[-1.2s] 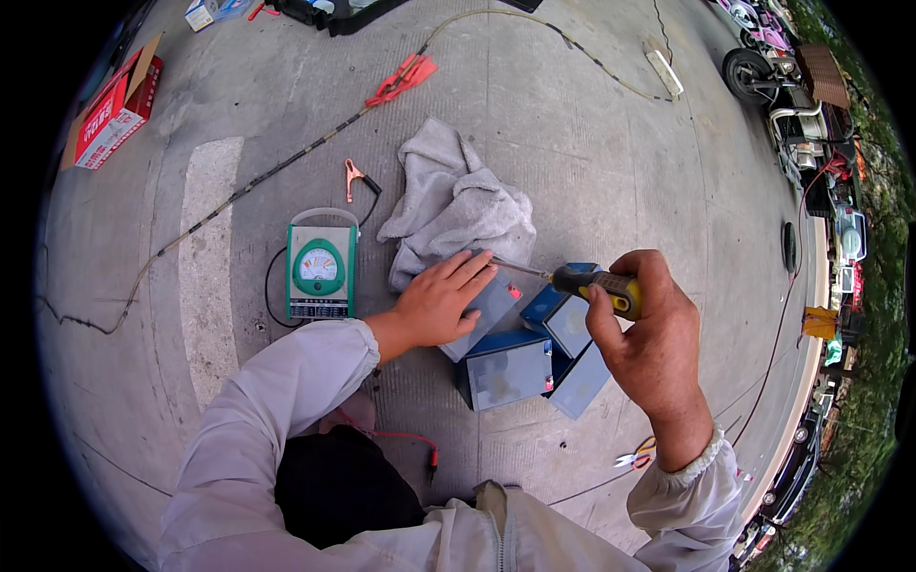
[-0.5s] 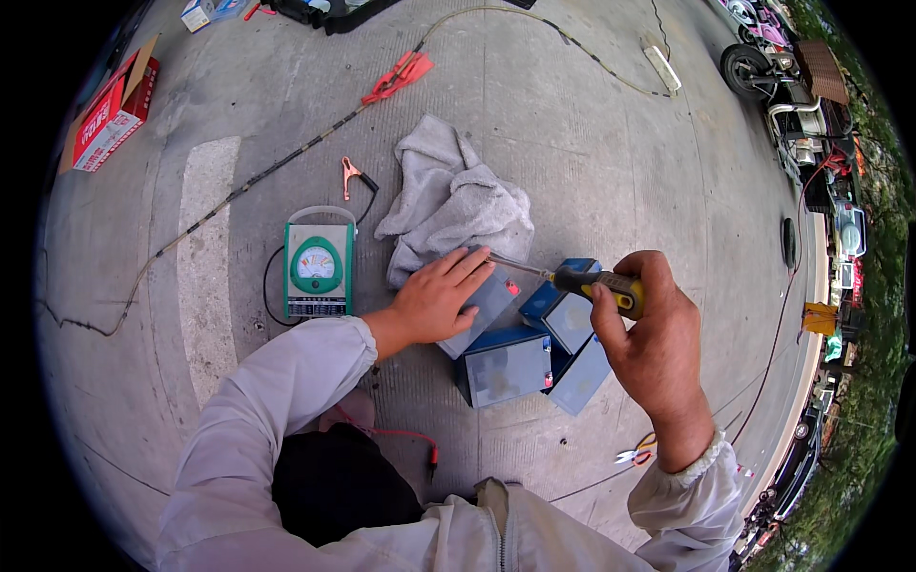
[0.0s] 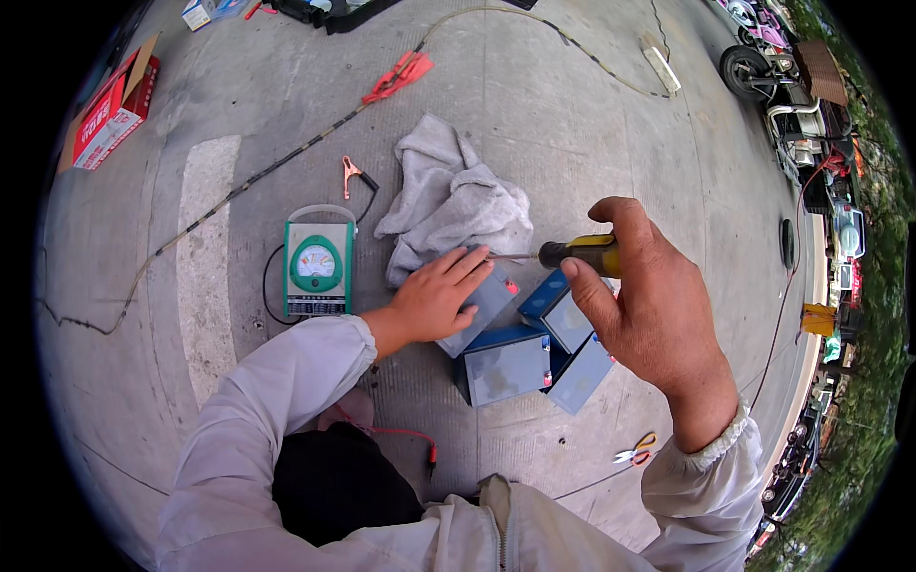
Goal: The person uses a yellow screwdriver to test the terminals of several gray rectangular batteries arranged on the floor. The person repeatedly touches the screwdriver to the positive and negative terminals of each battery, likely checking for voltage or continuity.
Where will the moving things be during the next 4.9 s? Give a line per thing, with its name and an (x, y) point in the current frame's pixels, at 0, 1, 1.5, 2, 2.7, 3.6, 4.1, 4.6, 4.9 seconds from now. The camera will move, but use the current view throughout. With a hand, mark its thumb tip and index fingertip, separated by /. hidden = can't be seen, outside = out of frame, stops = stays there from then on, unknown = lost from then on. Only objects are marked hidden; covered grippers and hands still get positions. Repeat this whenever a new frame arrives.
right hand: (571, 265)/(598, 235) (596, 256)/(604, 225) (568, 270)/(588, 231) (576, 270)/(600, 233) (563, 273)/(601, 236) (571, 263)/(618, 250) (575, 261)/(607, 229) (545, 279)/(573, 255) (532, 276)/(564, 238)

